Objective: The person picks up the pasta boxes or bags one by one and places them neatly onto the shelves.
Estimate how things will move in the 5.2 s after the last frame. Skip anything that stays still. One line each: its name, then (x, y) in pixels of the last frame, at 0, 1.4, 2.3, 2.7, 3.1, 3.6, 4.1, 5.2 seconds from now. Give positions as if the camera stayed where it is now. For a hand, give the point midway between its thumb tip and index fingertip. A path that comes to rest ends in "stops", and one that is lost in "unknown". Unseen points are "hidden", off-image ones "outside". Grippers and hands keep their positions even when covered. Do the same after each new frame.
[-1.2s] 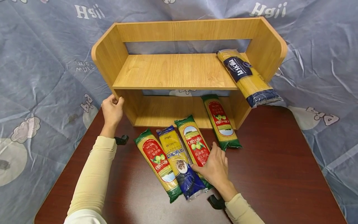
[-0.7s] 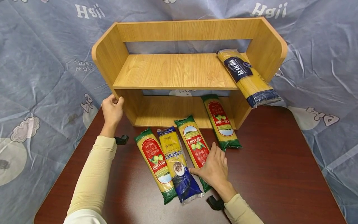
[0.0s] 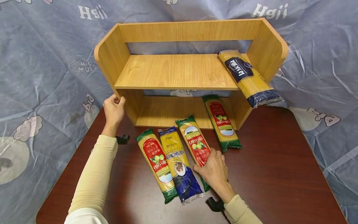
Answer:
green and red Olivoila spaghetti bag: (199, 152) (200, 151) (204, 138) (201, 130) (200, 124) (198, 118) (195, 115) (192, 116)
right hand: (207, 158) (208, 157) (210, 145) (207, 138) (205, 133) (202, 124) (199, 122) (197, 123)

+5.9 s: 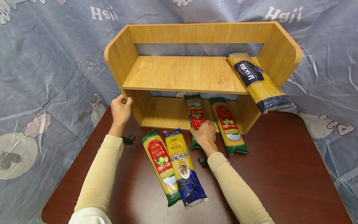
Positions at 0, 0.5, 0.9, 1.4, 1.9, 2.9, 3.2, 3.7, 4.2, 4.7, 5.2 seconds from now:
right hand: (202, 126) (201, 126) (203, 125) (206, 123) (207, 124) (205, 145) (202, 156) (200, 166) (194, 175) (191, 179) (192, 179)

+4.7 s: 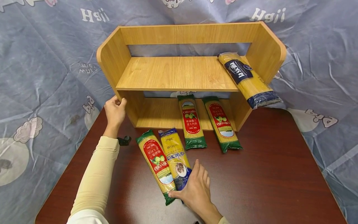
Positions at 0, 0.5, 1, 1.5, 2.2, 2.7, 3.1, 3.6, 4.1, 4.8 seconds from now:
blue and yellow Ankara spaghetti bag: (179, 166) (180, 165) (182, 163) (183, 162) (184, 162) (185, 161) (186, 158) (190, 154) (199, 142) (221, 110)
right hand: (188, 176) (188, 177) (189, 176) (193, 173) (194, 172) (194, 171) (196, 170) (201, 169) (212, 161) (233, 132)

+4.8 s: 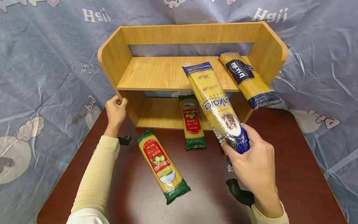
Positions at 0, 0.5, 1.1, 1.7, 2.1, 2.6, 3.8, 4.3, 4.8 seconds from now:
blue and yellow Ankara spaghetti bag: (222, 111) (225, 97) (220, 80) (215, 76) (210, 72) (206, 70) (204, 71) stops
right hand: (234, 133) (235, 116) (230, 100) (225, 92) (220, 86) (214, 86) (212, 79) (216, 74) (223, 72)

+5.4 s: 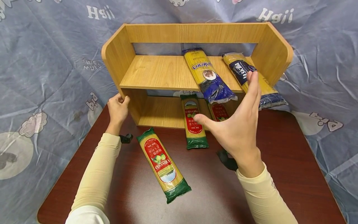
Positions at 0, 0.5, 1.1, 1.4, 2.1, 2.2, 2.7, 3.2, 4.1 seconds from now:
right hand: (229, 93) (216, 126) (200, 142) (191, 150) (179, 165) (179, 165) (177, 167) (173, 171) (172, 172)

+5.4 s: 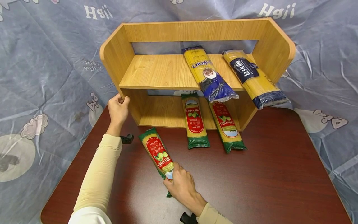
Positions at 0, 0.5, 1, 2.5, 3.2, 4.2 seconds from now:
green and red Olivoila spaghetti bag: (163, 161) (164, 161) (164, 160) (171, 130) (173, 121) (167, 118)
right hand: (175, 174) (174, 174) (175, 173) (180, 143) (179, 131) (172, 127)

